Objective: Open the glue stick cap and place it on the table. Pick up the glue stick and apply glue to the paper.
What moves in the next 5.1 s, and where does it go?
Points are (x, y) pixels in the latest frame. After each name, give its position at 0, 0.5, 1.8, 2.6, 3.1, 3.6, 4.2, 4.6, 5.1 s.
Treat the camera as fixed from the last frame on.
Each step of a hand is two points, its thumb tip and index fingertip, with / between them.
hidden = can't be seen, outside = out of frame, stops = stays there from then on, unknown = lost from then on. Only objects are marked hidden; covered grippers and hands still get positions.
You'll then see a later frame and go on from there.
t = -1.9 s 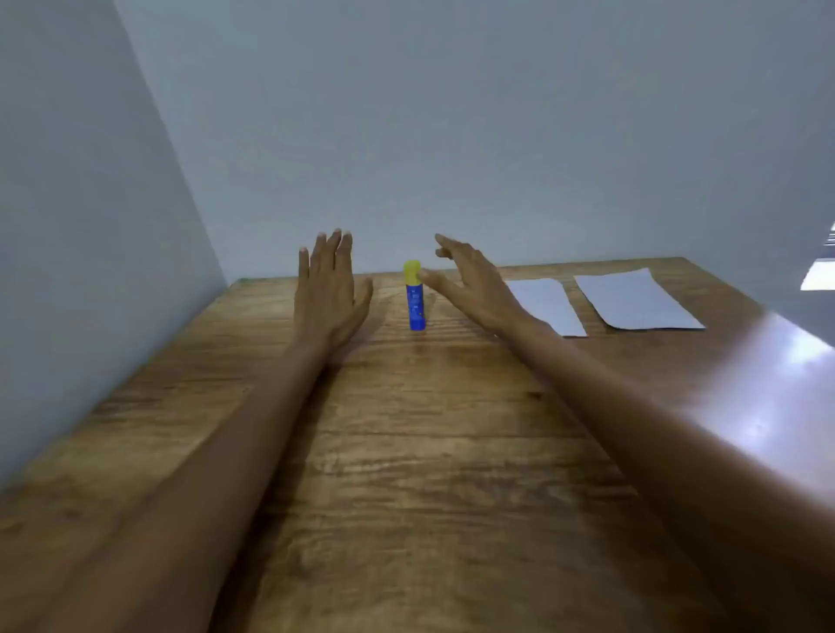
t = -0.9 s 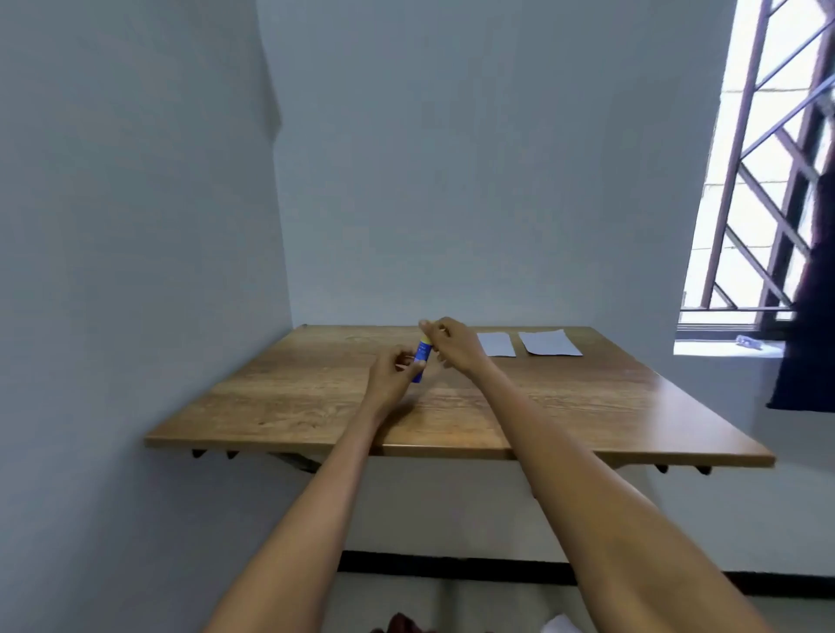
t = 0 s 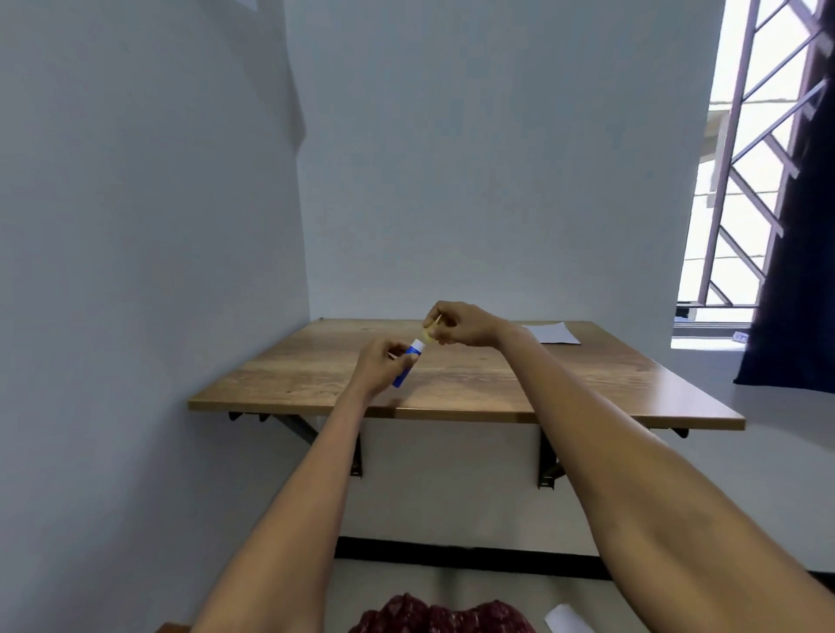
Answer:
blue glue stick: (407, 364) (420, 338) (408, 316) (438, 296) stops
left hand: (415, 354)/(415, 355) (421, 329)/(413, 325) (408, 308)/(401, 306) (440, 286)/(439, 279) (428, 290)/(428, 285) stops
right hand: (432, 333)/(429, 329) (453, 336)/(449, 343) (428, 329)/(436, 315) (446, 298)/(428, 305) (436, 303)/(423, 308) (445, 297)/(432, 311) (439, 301)/(423, 305) (438, 301)/(423, 305) (441, 300)/(429, 312)

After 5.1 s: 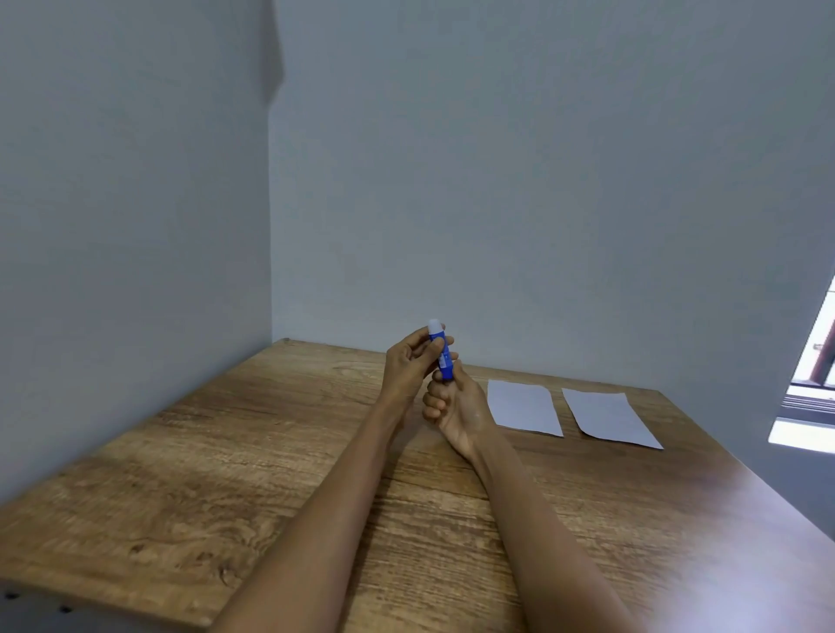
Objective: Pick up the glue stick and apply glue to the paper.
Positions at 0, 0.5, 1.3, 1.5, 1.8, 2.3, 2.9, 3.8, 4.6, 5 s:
blue glue stick: (441, 352) (446, 354) (410, 353) (366, 360) (351, 371) (349, 375) stops
white paper sheet: (524, 407) (524, 407) (524, 407) (524, 407) (524, 407) (524, 407) (524, 407) (518, 405) (519, 385) (505, 390)
left hand: (443, 341)/(444, 329) (446, 345)/(448, 331) (415, 354)/(413, 342) (374, 361)/(368, 350) (358, 377)/(347, 354) (362, 349)/(344, 330) (503, 389)/(485, 382) (498, 388)/(481, 381) (488, 373)/(490, 382) (470, 368)/(473, 376)
right hand: (454, 356)/(433, 375) (460, 356)/(440, 382) (409, 367)/(408, 361) (361, 380)/(362, 373) (359, 392)/(350, 391) (405, 380)/(410, 358) (534, 413)/(542, 400) (533, 411)/(545, 397) (539, 397)/(559, 382) (543, 398)/(548, 386)

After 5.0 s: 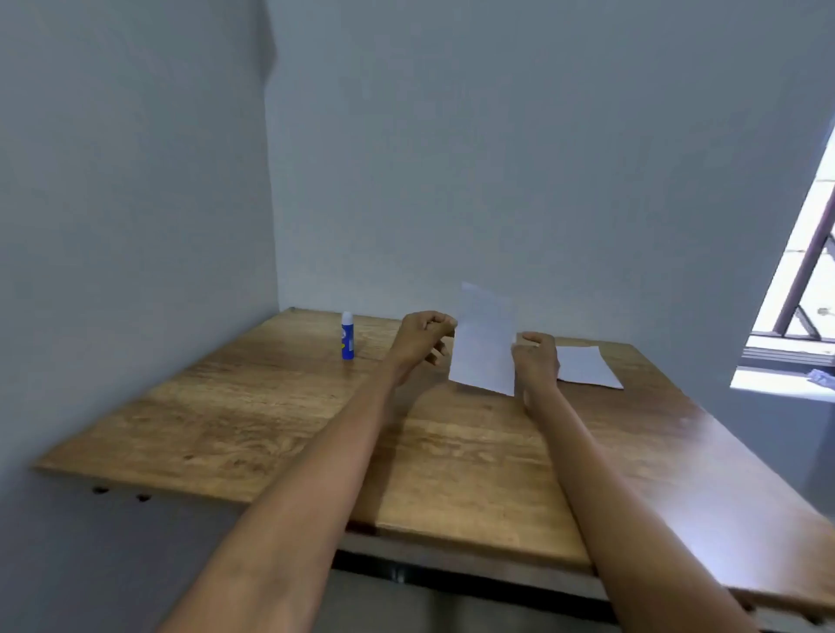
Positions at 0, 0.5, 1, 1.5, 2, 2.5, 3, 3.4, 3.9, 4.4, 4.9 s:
blue glue stick: (347, 337) (347, 337) (347, 337) (353, 336) (367, 348) (353, 356) (363, 355) (394, 351) (424, 338) (405, 344) (408, 351)
white paper sheet: (484, 339) (400, 409) (384, 409) (387, 412) (387, 412) (387, 412) (387, 412) (387, 412) (387, 412) (399, 408) (399, 406)
left hand: (453, 321)/(455, 327) (339, 388)/(342, 382) (340, 388)/(332, 387) (344, 388)/(337, 383) (323, 394)/(335, 390) (332, 395)/(345, 388) (330, 394)/(345, 388) (343, 400)/(347, 391) (342, 376)/(336, 377) (384, 393)/(387, 372) (382, 392)/(380, 372)
right hand: (518, 347)/(524, 337) (436, 387)/(426, 389) (355, 343)/(370, 330) (344, 341)/(354, 335) (356, 356)/(359, 353) (341, 351)/(351, 356) (350, 351)/(360, 353) (384, 344)/(396, 351) (417, 325)/(421, 334) (396, 334)/(404, 340) (397, 341)/(404, 346)

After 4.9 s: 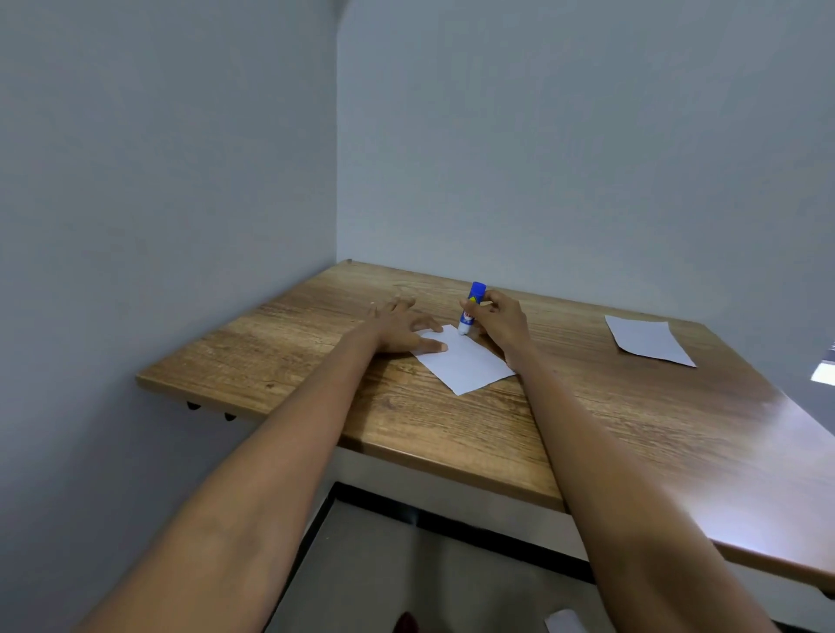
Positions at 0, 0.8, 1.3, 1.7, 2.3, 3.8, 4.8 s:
blue glue stick: (471, 308) (528, 334) (542, 327) (540, 321) (505, 310) (540, 327) (513, 317)
left hand: (442, 346)/(439, 326) (441, 348)/(422, 331) (461, 343)/(470, 326) (497, 356)/(490, 346) (488, 354)/(484, 342) (467, 365)/(479, 349) (484, 356)/(475, 339)
right hand: (461, 296)/(467, 303) (519, 327)/(519, 328) (532, 313)/(532, 319) (530, 306)/(533, 315) (496, 302)/(502, 309) (528, 312)/(532, 320) (501, 304)/(507, 315)

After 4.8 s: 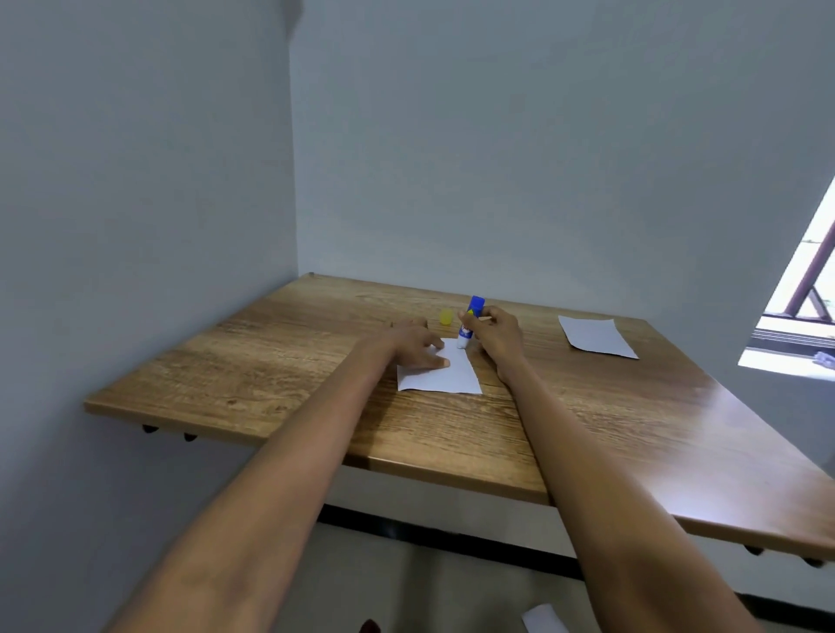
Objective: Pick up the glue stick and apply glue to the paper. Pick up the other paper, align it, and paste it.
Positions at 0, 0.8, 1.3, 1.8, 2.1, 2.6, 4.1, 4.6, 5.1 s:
blue glue stick: (471, 321) (499, 364) (524, 315) (501, 299) (497, 301) (496, 311) stops
white paper sheet: (596, 337) (596, 337) (596, 337) (596, 337) (596, 337) (596, 337) (522, 265) (444, 304) (439, 312)
left hand: (447, 360)/(438, 344) (443, 355)/(422, 349) (460, 339)/(458, 343) (485, 281)/(503, 302) (486, 280)/(503, 299) (537, 295)/(543, 291) (496, 285)/(457, 274) (438, 276)/(415, 281) (425, 295)/(420, 306)
right hand: (459, 309)/(467, 319) (480, 342)/(485, 352) (516, 310)/(516, 309) (490, 312)/(495, 301) (486, 313)/(493, 304) (597, 323)/(598, 308) (562, 301)/(555, 310) (492, 267)/(481, 279) (472, 316)/(474, 325)

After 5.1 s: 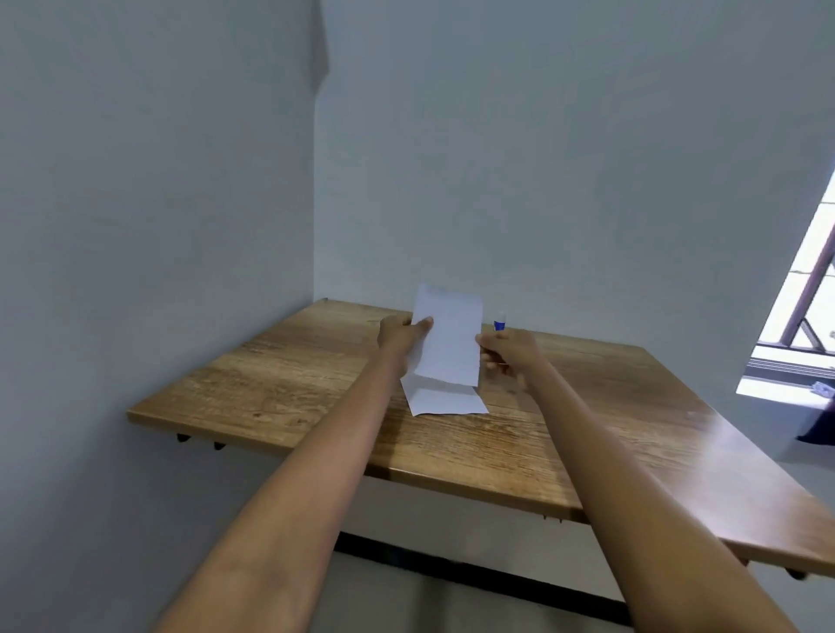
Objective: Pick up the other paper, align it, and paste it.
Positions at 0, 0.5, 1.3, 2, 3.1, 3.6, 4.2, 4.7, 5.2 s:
white paper sheet: (445, 397) (445, 398) (473, 390) (454, 360) (464, 327) (459, 322) (462, 305) (445, 298) (447, 301)
white paper sheet: (446, 335) (454, 345) (472, 332) (471, 310) (465, 325) (460, 320) (462, 304) (445, 298) (445, 300)
left hand: (433, 320)/(429, 330) (409, 365)/(393, 361) (433, 326)/(434, 330) (432, 320)/(437, 322) (432, 320)/(435, 319) (427, 315)/(428, 315) (445, 331)/(442, 337) (433, 328)/(433, 332) (433, 331)/(433, 336)
right hand: (477, 340)/(478, 348) (483, 354)/(479, 357) (500, 339)/(492, 347) (501, 317)/(496, 318) (498, 316)/(493, 316) (483, 321)/(482, 328) (485, 314)/(483, 321) (472, 337)/(471, 324) (479, 336)/(474, 331)

